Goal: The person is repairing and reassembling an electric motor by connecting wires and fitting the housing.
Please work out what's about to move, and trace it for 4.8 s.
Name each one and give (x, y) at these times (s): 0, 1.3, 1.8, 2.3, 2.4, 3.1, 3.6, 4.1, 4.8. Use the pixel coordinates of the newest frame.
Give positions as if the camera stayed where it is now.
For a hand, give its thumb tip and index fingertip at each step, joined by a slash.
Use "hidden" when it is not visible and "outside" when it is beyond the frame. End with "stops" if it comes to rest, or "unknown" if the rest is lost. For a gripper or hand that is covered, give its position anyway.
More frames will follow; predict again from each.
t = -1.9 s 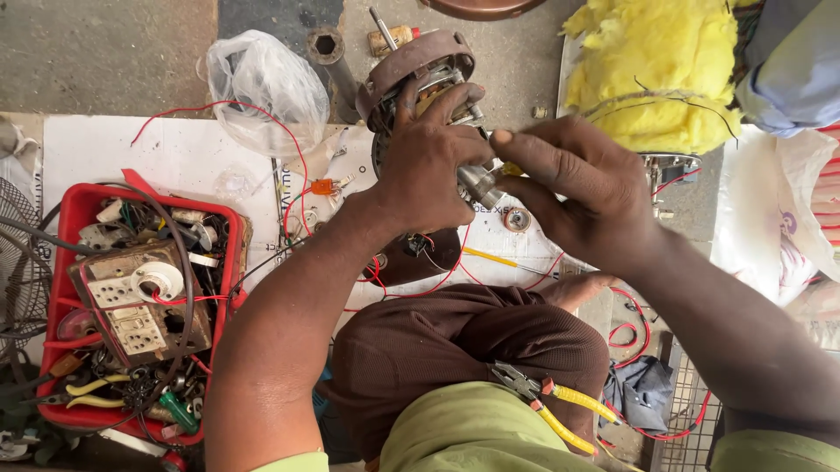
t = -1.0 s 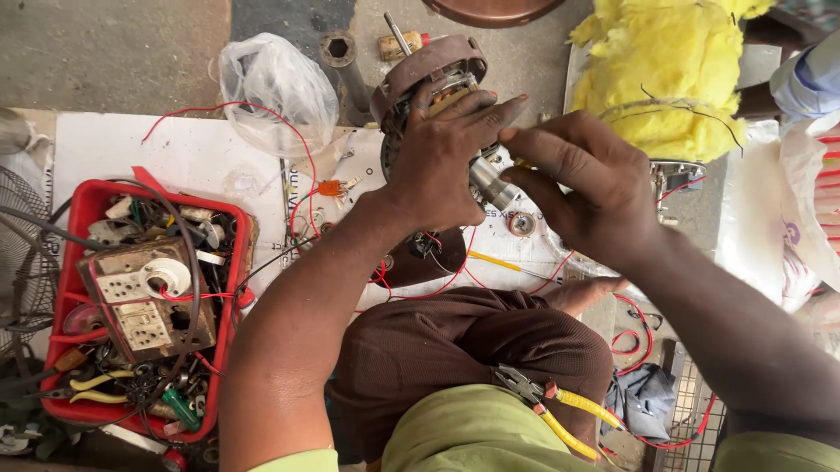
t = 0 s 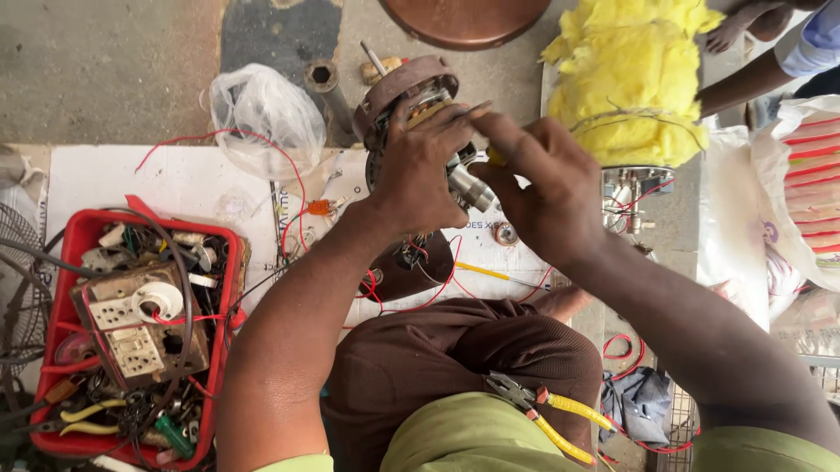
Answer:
electric fan motor with gearbox: (423, 121) (425, 125) (423, 119) (424, 127) (428, 119) (431, 128) (424, 130) (428, 130) (459, 120)
small yellow-handled screwdriver: (496, 155) (509, 135) (517, 124) (517, 240) (504, 268) (467, 255) stops
left hand: (464, 205)/(487, 103) (474, 204)/(484, 95) (473, 200)/(480, 93) (444, 193)/(471, 97) (448, 180)/(475, 96) (465, 166)/(473, 124) (444, 150)/(469, 122) (474, 227)/(445, 200) (451, 210)/(459, 204)
right hand: (485, 161)/(490, 112) (494, 156)/(499, 110) (499, 144)/(503, 96) (511, 252)/(510, 240) (522, 252)/(515, 243) (490, 185)/(500, 165) (484, 177)/(493, 153) (481, 185)/(490, 149) (504, 164)/(522, 148)

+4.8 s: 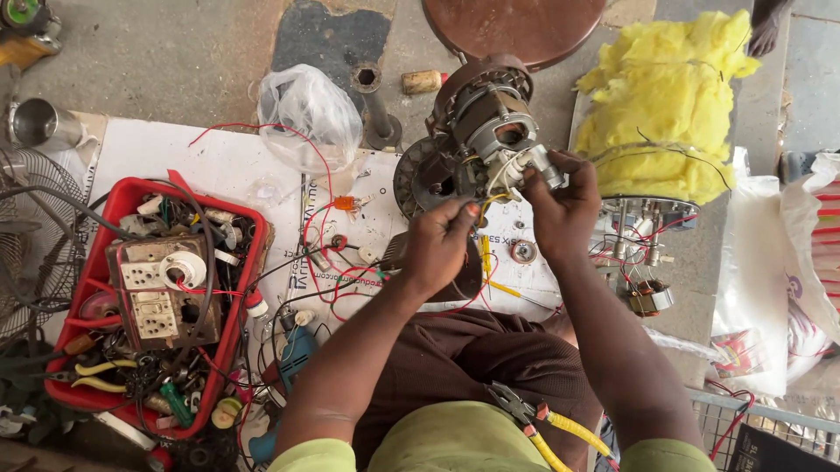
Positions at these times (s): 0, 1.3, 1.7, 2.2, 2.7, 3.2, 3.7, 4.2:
electric fan motor with gearbox: (493, 126) (462, 171) (471, 178) (468, 169) (454, 180) (447, 186) (445, 192) (445, 193)
left hand: (474, 209)/(482, 206) (414, 133)/(449, 134) (429, 158)/(436, 181) (424, 168)/(432, 200) (441, 203)/(442, 197) (448, 210)/(445, 170) (438, 206)/(429, 167) (383, 264)/(382, 267)
right hand: (531, 173)/(549, 160) (470, 150)/(475, 106) (484, 149)/(494, 122) (490, 134)/(511, 112) (471, 153)/(470, 126) (470, 165)/(459, 141) (455, 166)/(461, 142) (517, 308)/(509, 280)

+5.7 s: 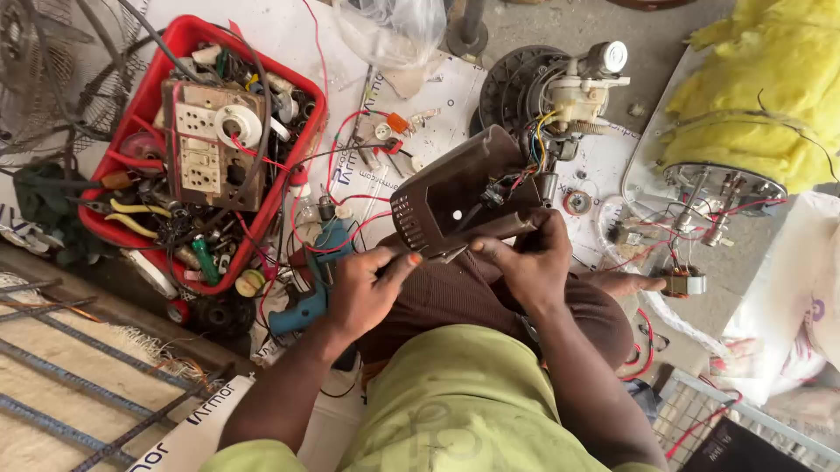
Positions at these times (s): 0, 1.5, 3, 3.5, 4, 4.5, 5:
brown plastic motor housing: (466, 194) (452, 196) (516, 241) (520, 238) (527, 210) (521, 208) (520, 209)
black power cord: hidden (370, 306) (456, 314) (453, 309) (478, 285) (492, 291) (501, 308)
left hand: (415, 260)/(412, 260) (452, 276)/(455, 278) (479, 310)/(471, 310) (475, 312)/(481, 312) (489, 286)/(493, 297) (503, 296)/(512, 294) (518, 307)/(510, 307)
right hand: (479, 241)/(515, 215) (440, 237)/(487, 200) (553, 275)/(555, 230) (558, 275)/(556, 222) (572, 276)/(568, 226) (526, 260)/(601, 210) (539, 252)/(583, 206)

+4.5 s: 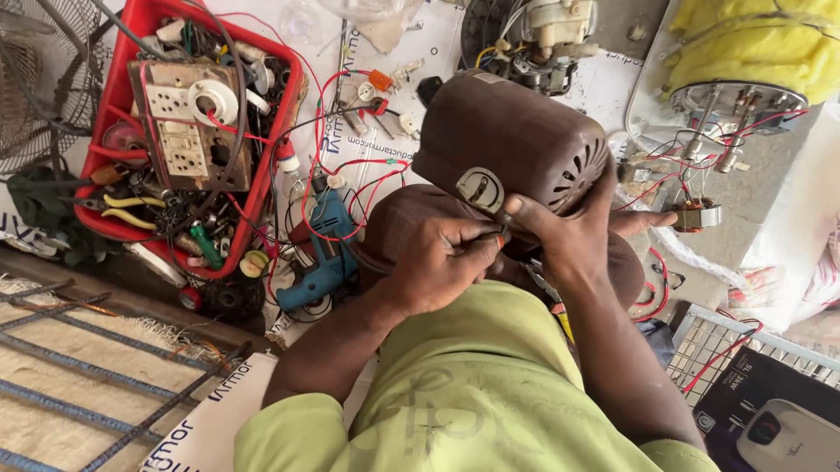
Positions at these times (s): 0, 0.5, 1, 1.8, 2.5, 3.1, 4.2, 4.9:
brown plastic motor housing: (512, 147) (509, 146) (514, 138) (525, 144) (563, 119) (568, 129) (553, 143) (563, 149)
black power cord: (486, 239) (494, 253) (528, 269) (495, 256) (539, 289) (547, 272) stops
black wired rotary switch: (430, 90) (430, 90) (430, 90) (430, 90) hidden hidden (538, 79) (549, 102)
left hand: (499, 243)/(509, 241) (514, 252)/(505, 252) (517, 244)/(541, 252) (513, 246)/(517, 242) (523, 299)/(520, 291) (477, 92)/(477, 64) (526, 94)/(521, 83) (548, 132)/(567, 87)
right hand: (521, 203)/(601, 143) (534, 192)/(581, 141) (565, 194)/(515, 184) (531, 193)/(599, 146) (593, 157)/(624, 135) (656, 151)/(590, 130) (634, 175)/(566, 159) (624, 175)/(549, 163)

